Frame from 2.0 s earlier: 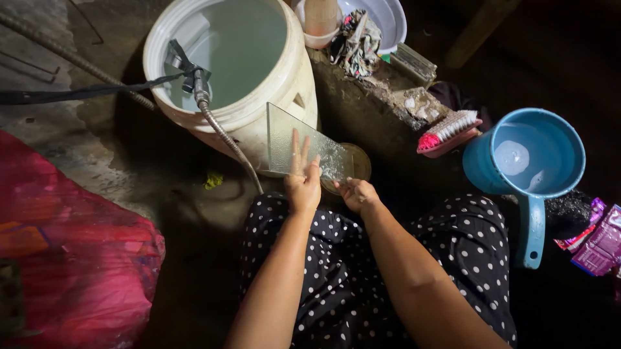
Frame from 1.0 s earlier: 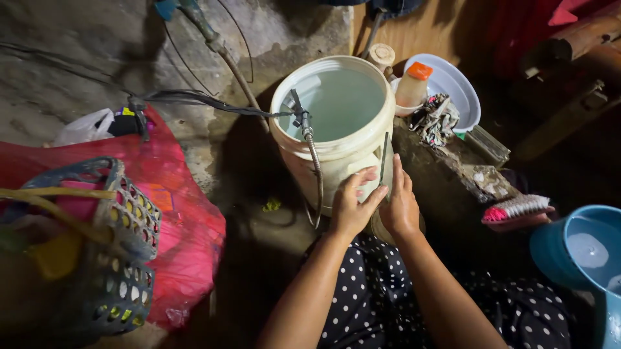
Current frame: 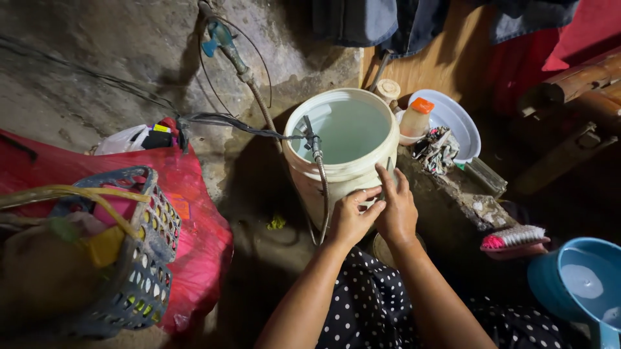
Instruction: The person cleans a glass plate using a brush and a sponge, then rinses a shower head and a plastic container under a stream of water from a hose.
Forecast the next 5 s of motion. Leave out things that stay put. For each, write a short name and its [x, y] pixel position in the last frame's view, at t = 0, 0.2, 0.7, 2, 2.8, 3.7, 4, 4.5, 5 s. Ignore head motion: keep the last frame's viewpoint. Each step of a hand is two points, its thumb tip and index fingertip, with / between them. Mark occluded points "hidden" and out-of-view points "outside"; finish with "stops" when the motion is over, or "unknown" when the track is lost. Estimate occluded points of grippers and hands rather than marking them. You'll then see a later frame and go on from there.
rectangular glass plate: [389, 174] [390, 171] [389, 174] [393, 166] [394, 167] [398, 164] [400, 166] [402, 166] [399, 178]
chrome shower head with hose: [309, 133] [309, 133] [309, 133] [309, 133] [309, 133] [318, 132] [340, 137] [340, 139] [378, 155]
blue tap handle: [209, 47] [209, 47] [209, 47] [266, 21] [268, 11] [257, 17] stops
left hand: [384, 203]/[381, 189] [382, 203]/[380, 190] [324, 138]/[314, 122] [311, 45]/[274, 13] [302, 47]/[268, 11] [319, 157]/[309, 147] [317, 203]/[309, 188] [340, 189]/[327, 174] [347, 205]/[348, 200]
right hand: [373, 204]/[381, 168] [378, 199]/[380, 174] [378, 202]/[378, 183] [382, 195]/[382, 177] [382, 195]/[382, 177] [386, 193]/[387, 175] [387, 195]/[388, 176] [390, 196]/[390, 172] [391, 199]/[408, 167]

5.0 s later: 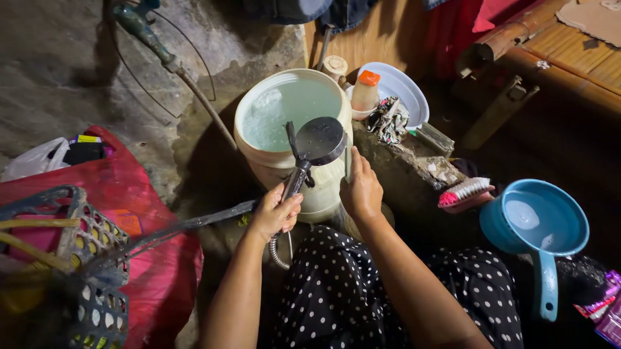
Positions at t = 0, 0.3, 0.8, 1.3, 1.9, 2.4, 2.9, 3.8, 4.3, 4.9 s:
rectangular glass plate: [348, 160] [353, 164] [369, 171] [372, 169] [368, 170] [371, 171] [373, 176] [375, 173] [380, 172] [386, 179]
chrome shower head with hose: [321, 141] [335, 132] [354, 139] [356, 141] [348, 138] [352, 143] [363, 143] [362, 138] [365, 139] [378, 148]
left hand: [300, 196]/[301, 191] [306, 189]/[300, 190] [320, 192]/[315, 191] [319, 194]/[317, 192] [315, 193]/[314, 191] [318, 198]/[316, 192] [324, 203]/[331, 190] [324, 196]/[331, 183] [324, 195]/[338, 179] [329, 202]/[331, 201]
right hand: [345, 182]/[355, 147] [348, 180]/[358, 148] [362, 172]/[374, 150] [368, 169]/[366, 162] [358, 171]/[361, 159] [362, 171]/[361, 165] [365, 176]/[368, 156] [365, 173]/[376, 150] [369, 171]/[379, 148] [376, 175]/[390, 159]

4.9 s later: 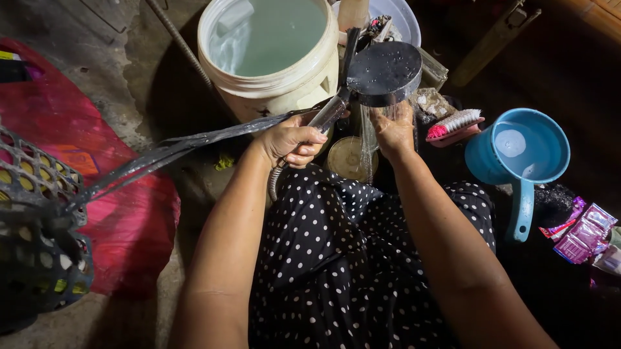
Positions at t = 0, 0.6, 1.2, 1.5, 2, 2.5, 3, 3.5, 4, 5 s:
rectangular glass plate: [380, 116] [385, 114] [384, 118] [371, 117] [372, 106] [375, 120] [362, 122] [350, 108] [344, 110] [383, 103]
chrome shower head with hose: [383, 72] [377, 70] [382, 71] [369, 56] [356, 48] [371, 65] [326, 98] [275, 153] [302, 140] [351, 127]
left hand: [322, 137]/[324, 137] [321, 136]/[342, 114] [325, 136]/[345, 115] [322, 127]/[337, 105] [317, 117]/[330, 103] [320, 140]/[338, 122] [314, 156]/[318, 141] [296, 164]/[285, 153] [279, 165]/[273, 152] [321, 130]/[322, 129]
right hand: [370, 112]/[387, 94] [377, 111]/[385, 95] [377, 116]/[382, 106] [373, 122]/[378, 109] [377, 125]/[379, 114] [371, 126]/[377, 108] [359, 133]/[365, 113] [353, 127]/[359, 106] [349, 132]/[351, 109] [369, 121]/[377, 106]

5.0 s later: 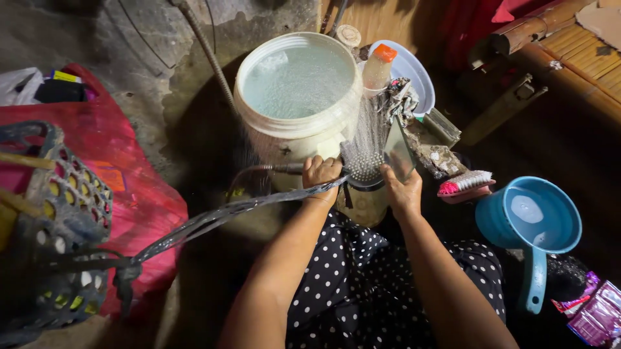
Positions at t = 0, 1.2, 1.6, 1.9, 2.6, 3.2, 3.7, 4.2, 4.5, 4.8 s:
rectangular glass plate: [398, 150] [382, 152] [380, 152] [373, 153] [375, 153] [377, 157] [374, 156] [382, 154] [380, 154] [368, 155]
chrome shower head with hose: [365, 168] [357, 170] [355, 177] [349, 178] [352, 174] [355, 183] [354, 185] [350, 171] [351, 174] [344, 177]
left hand: [336, 168]/[337, 166] [343, 181]/[341, 153] [334, 192]/[334, 166] [328, 192]/[325, 168] [337, 189]/[335, 166] [349, 195]/[339, 169] [340, 207]/[343, 162] [339, 191]/[329, 160] [345, 207]/[340, 183] [334, 196]/[325, 179]
right hand: [383, 165]/[392, 152] [379, 169]/[381, 165] [373, 169]/[376, 170] [371, 172]/[377, 162] [372, 172]/[375, 166] [367, 178]/[377, 174] [371, 170]/[372, 175] [378, 169]/[380, 176] [377, 171]/[380, 169] [369, 179]/[377, 157]

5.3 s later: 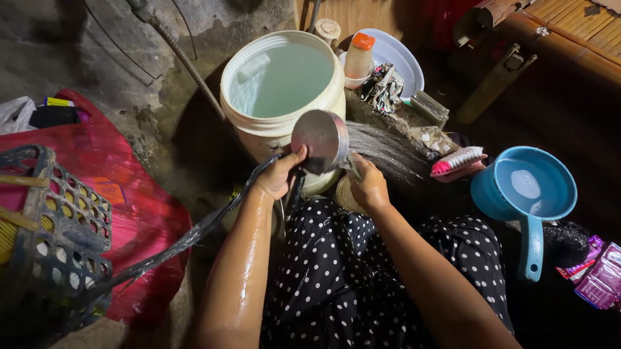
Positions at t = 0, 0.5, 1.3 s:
rectangular glass plate: [353, 167] [362, 168] [372, 156]
chrome shower head with hose: [319, 142] [332, 145] [343, 122]
left hand: [304, 147]/[313, 146] [316, 152]/[322, 151] [329, 127]/[333, 122]
right hand: [350, 171]/[353, 153] [361, 173]/[359, 151] [365, 157]/[365, 140]

